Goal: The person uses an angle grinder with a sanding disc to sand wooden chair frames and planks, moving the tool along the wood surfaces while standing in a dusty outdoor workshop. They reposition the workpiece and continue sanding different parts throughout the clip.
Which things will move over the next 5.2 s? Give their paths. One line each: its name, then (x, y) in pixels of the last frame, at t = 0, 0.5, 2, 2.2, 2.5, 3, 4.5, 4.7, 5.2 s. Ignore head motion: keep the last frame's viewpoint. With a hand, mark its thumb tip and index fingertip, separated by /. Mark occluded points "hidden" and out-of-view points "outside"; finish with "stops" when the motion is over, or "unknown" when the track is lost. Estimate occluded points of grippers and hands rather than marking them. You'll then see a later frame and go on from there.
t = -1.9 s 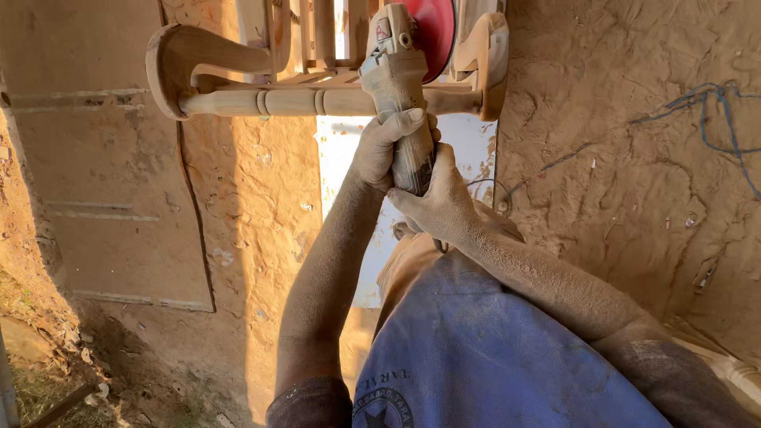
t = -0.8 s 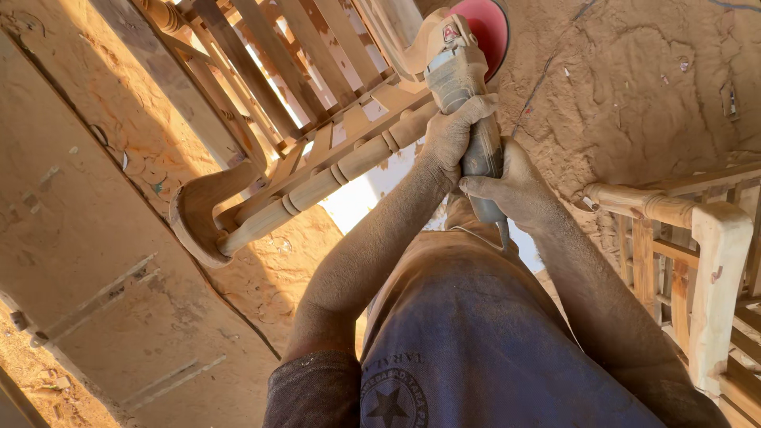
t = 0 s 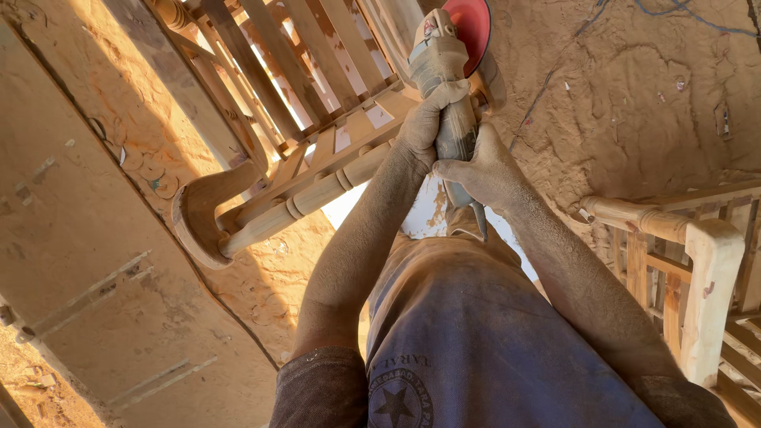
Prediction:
angle grinder with red sanding disc: (444, 74) (508, 121) (480, 120) (449, 99) (459, 109) (502, 133) (487, 154) (461, 172) (318, 248)
left hand: (465, 80)/(473, 89) (536, 147)/(534, 149) (506, 142)/(508, 147) (472, 114)/(482, 119) (478, 127)/(485, 131) (533, 171)/(512, 157) (522, 178)/(475, 170) (504, 194)/(457, 185) (357, 253)/(339, 249)
right hand: (440, 167)/(467, 134) (495, 224)/(513, 188) (477, 221)/(497, 185) (453, 196)/(480, 146) (462, 207)/(492, 150) (477, 231)/(498, 189) (486, 237)/(480, 196) (471, 253)/(468, 211) (368, 308)/(363, 268)

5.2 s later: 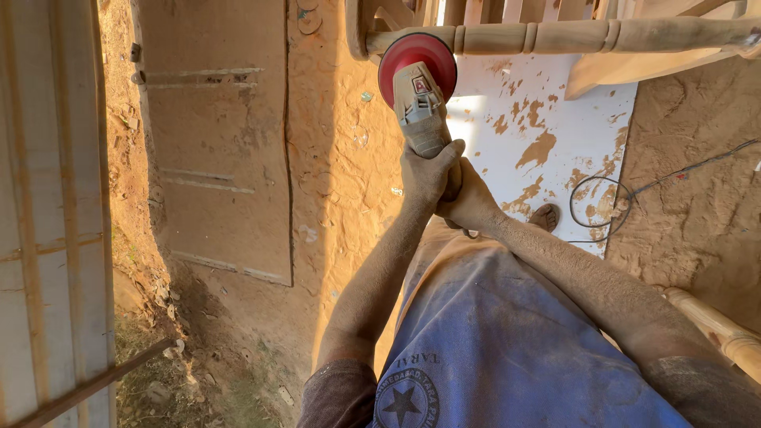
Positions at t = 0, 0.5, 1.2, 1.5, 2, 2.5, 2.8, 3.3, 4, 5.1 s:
angle grinder with red sanding disc: (423, 119) (353, 77) (370, 125) (362, 107) (362, 117) (368, 85) (360, 128) (309, 158) (208, 70) outside
left hand: (458, 144)/(438, 137) (383, 96)/(369, 96) (400, 138)/(396, 138) (390, 126)/(389, 125) (383, 132)/(390, 131) (391, 114)/(379, 107) (384, 147)/(374, 139) (330, 178)/(336, 166) (224, 98)/(239, 82) (269, 4)/outside
right hand: (425, 205)/(445, 170) (358, 168)/(377, 135) (383, 191)/(402, 157) (378, 182)/(400, 146) (383, 187)/(404, 154) (362, 172)/(380, 138) (370, 200)/(389, 176) (342, 242)/(361, 196) (401, 261)/(397, 272) (226, 3)/(278, 4)

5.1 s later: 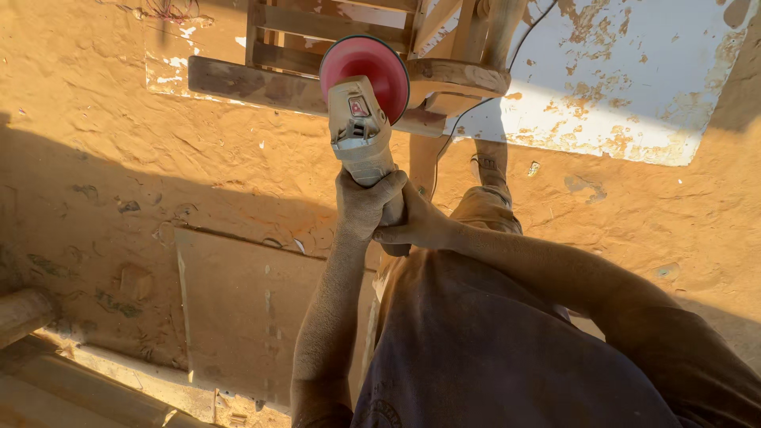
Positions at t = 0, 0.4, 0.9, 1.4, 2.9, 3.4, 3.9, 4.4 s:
angle grinder with red sanding disc: (363, 140) (441, 157) (433, 149) (413, 150) (356, 126) (366, 127) (365, 128) (363, 138)
left hand: (398, 175)/(386, 163) (448, 201)/(427, 168) (446, 189)/(424, 159) (428, 189)/(417, 166) (362, 155)/(374, 161) (370, 162)/(382, 166) (363, 159)/(379, 167) (359, 162)/(373, 173)
right hand: (378, 236)/(382, 185) (386, 231)/(398, 203) (386, 223)/(402, 190) (374, 214)/(406, 178) (317, 202)/(363, 173) (323, 206)/(372, 174) (315, 198)/(370, 174) (321, 202)/(379, 181)

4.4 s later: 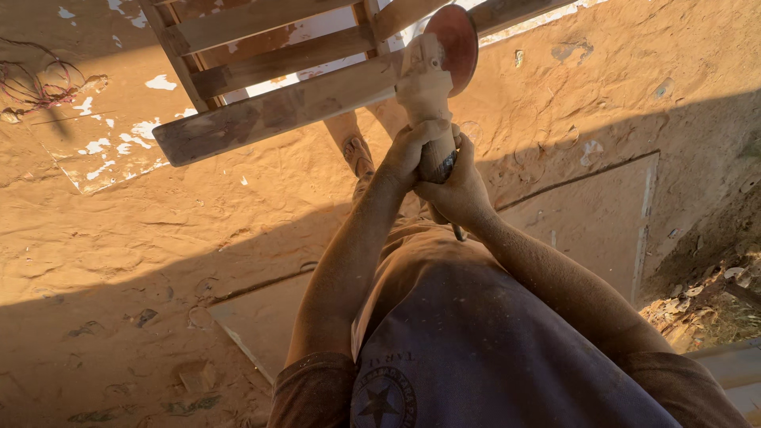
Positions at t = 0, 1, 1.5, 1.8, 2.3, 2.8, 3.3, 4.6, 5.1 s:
angle grinder with red sanding disc: (427, 97) (418, 55) (461, 24) (425, 36) (389, 67) (390, 59) (504, 17) (439, 78) (370, 125)
left hand: (440, 124)/(451, 129) (424, 97)/(429, 102) (468, 63)/(464, 61) (421, 75)/(426, 90) (389, 89)/(400, 110) (391, 93)/(395, 95) (533, 45)/(518, 53) (461, 135)/(434, 102) (400, 157)/(377, 139)
right hand: (419, 186)/(460, 133) (366, 158)/(424, 112) (377, 109)/(434, 82) (340, 121)/(406, 105) (330, 138)/(396, 117) (322, 136)/(388, 113) (406, 111)/(429, 83) (389, 182)/(396, 138) (367, 211)/(382, 163)

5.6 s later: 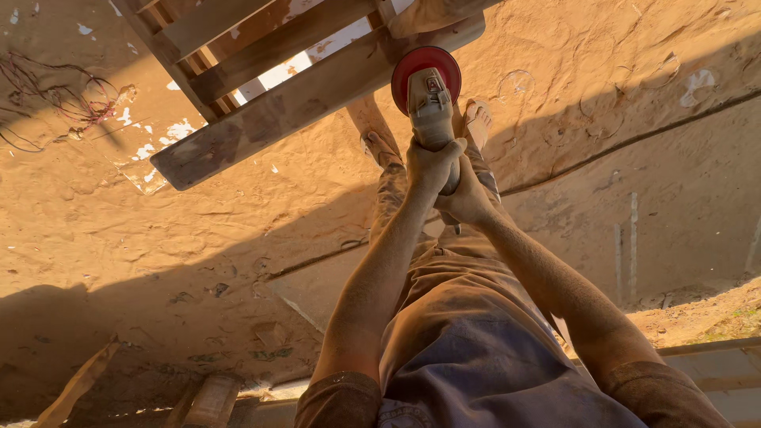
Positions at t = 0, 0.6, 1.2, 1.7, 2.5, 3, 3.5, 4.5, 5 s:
angle grinder with red sanding disc: (430, 113) (449, 89) (479, 80) (450, 95) (446, 92) (426, 105) (426, 106) (374, 81) (373, 90)
left hand: (462, 143)/(437, 135) (483, 117)/(448, 114) (508, 107)/(471, 104) (482, 115)/(446, 114) (478, 113)/(444, 110) (459, 122)/(428, 123) (459, 128)/(434, 125) (408, 101)/(380, 102) (407, 114)/(375, 113)
right hand: (425, 199)/(443, 151) (450, 176)/(460, 128) (466, 161)/(481, 118) (452, 175)/(462, 131) (445, 172)/(457, 125) (433, 182)/(446, 136) (431, 183)/(441, 138) (384, 165)/(394, 118) (383, 174)/(389, 129)

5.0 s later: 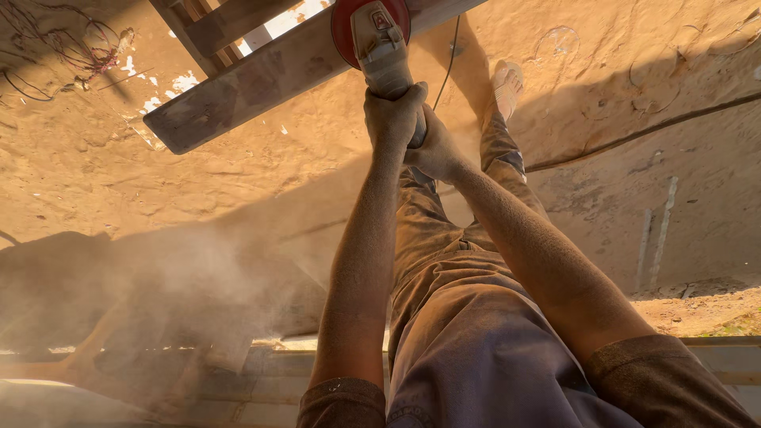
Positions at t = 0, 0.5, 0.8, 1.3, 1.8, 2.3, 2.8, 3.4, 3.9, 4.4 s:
angle grinder with red sanding disc: (384, 59) (393, 65) (404, 69) (444, 56) (379, 37) (377, 28) (372, 19) (389, 60) (424, 71) (423, 68)
left hand: (421, 89)/(386, 85) (432, 87)/(403, 86) (443, 90)/(412, 88) (475, 92)/(444, 84) (420, 64)/(393, 63) (412, 51)/(389, 50) (406, 38)/(384, 40) (428, 82)/(397, 85) (462, 92)/(431, 91) (460, 87)/(432, 89)
right hand: (390, 158)/(400, 105) (400, 155)/(416, 105) (411, 157)/(429, 107) (431, 153)/(452, 107) (384, 137)/(402, 77) (373, 127)/(392, 72) (369, 120)/(392, 66) (396, 156)/(412, 96) (432, 162)/(446, 110) (430, 159)/(444, 103)

